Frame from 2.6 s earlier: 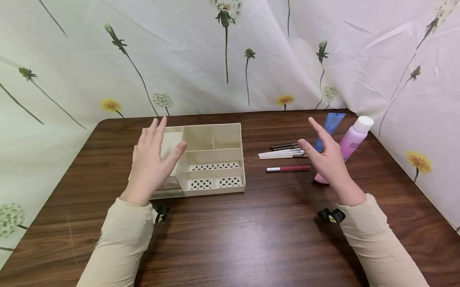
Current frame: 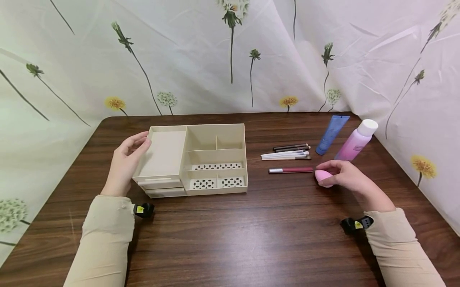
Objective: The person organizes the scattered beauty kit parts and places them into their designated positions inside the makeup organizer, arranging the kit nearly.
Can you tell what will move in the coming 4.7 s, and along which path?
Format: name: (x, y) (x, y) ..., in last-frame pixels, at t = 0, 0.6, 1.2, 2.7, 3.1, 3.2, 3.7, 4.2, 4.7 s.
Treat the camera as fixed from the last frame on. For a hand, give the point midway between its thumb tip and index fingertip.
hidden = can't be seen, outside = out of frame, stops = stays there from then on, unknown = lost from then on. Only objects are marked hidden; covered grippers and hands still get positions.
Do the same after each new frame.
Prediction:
pink makeup sponge: (324, 178) (315, 174) (303, 171) (276, 163) (268, 165) (265, 165) (254, 169) (243, 166) (234, 159)
right hand: (308, 175) (301, 173) (290, 170) (263, 163) (255, 164) (252, 165) (241, 170) (229, 166) (221, 159)

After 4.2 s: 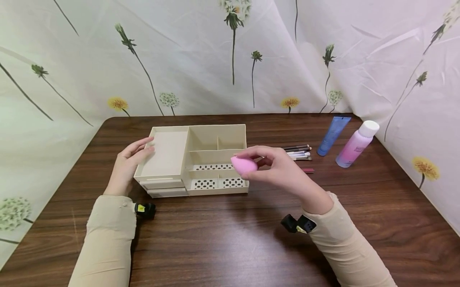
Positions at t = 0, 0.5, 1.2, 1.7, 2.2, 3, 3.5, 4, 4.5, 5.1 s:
pink makeup sponge: (244, 166) (236, 159) (218, 168) (211, 172) (207, 177) (205, 178) stops
right hand: (231, 166) (222, 159) (207, 168) (199, 173) (196, 178) (195, 180) (196, 179) (199, 177) (208, 167) (227, 157)

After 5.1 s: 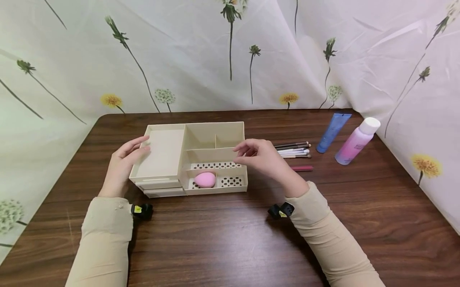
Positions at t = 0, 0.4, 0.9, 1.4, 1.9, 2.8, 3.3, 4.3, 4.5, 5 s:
red lip pencil with silver cap: (297, 168) (297, 168) (297, 168) (297, 168) (297, 168) (290, 172) (291, 172) (285, 168) (283, 166) (274, 168)
right hand: (225, 156) (239, 155) (264, 157) (270, 162) (274, 167) (278, 171) (282, 172) (277, 167) (273, 165) (263, 164)

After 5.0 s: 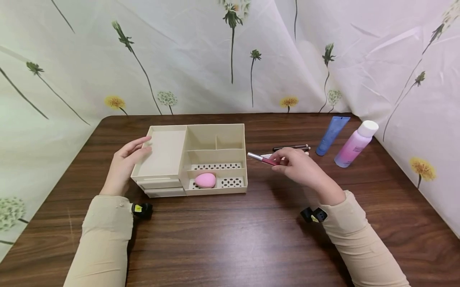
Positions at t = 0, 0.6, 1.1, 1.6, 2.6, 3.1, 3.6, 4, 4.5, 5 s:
red lip pencil with silver cap: (270, 161) (252, 159) (239, 156) (223, 155) (213, 162) (214, 164) (214, 168) hidden hidden hidden
right hand: (262, 165) (244, 162) (231, 159) (218, 157) (208, 163) (209, 163) (211, 162) (214, 159) (223, 151) (250, 129)

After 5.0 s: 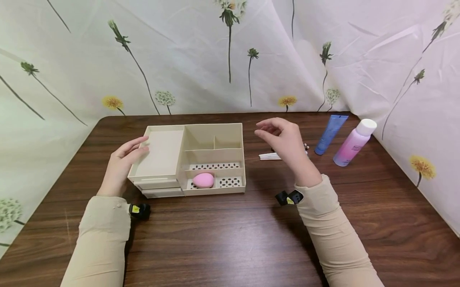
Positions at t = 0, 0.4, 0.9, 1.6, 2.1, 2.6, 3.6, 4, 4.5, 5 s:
blue cosmetic tube: (331, 133) (331, 133) (331, 133) (331, 133) (328, 133) (324, 134) (319, 125) (314, 118) (300, 110) (279, 112)
right hand: (248, 128) (282, 111) (316, 106) (323, 111) (326, 112) (318, 114) (312, 108) (307, 103) (299, 99) (282, 103)

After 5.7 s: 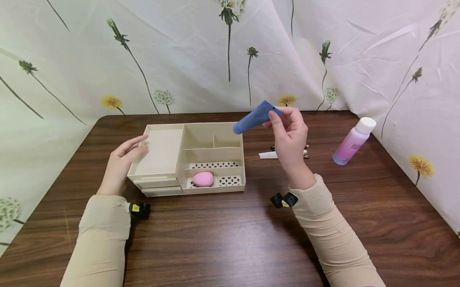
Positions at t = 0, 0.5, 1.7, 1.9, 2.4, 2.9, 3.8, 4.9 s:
blue cosmetic tube: (255, 118) (238, 121) (204, 129) (203, 130) stops
right hand: (261, 112) (243, 113) (196, 113) (193, 115) (194, 120) (194, 122) (196, 117) (219, 123)

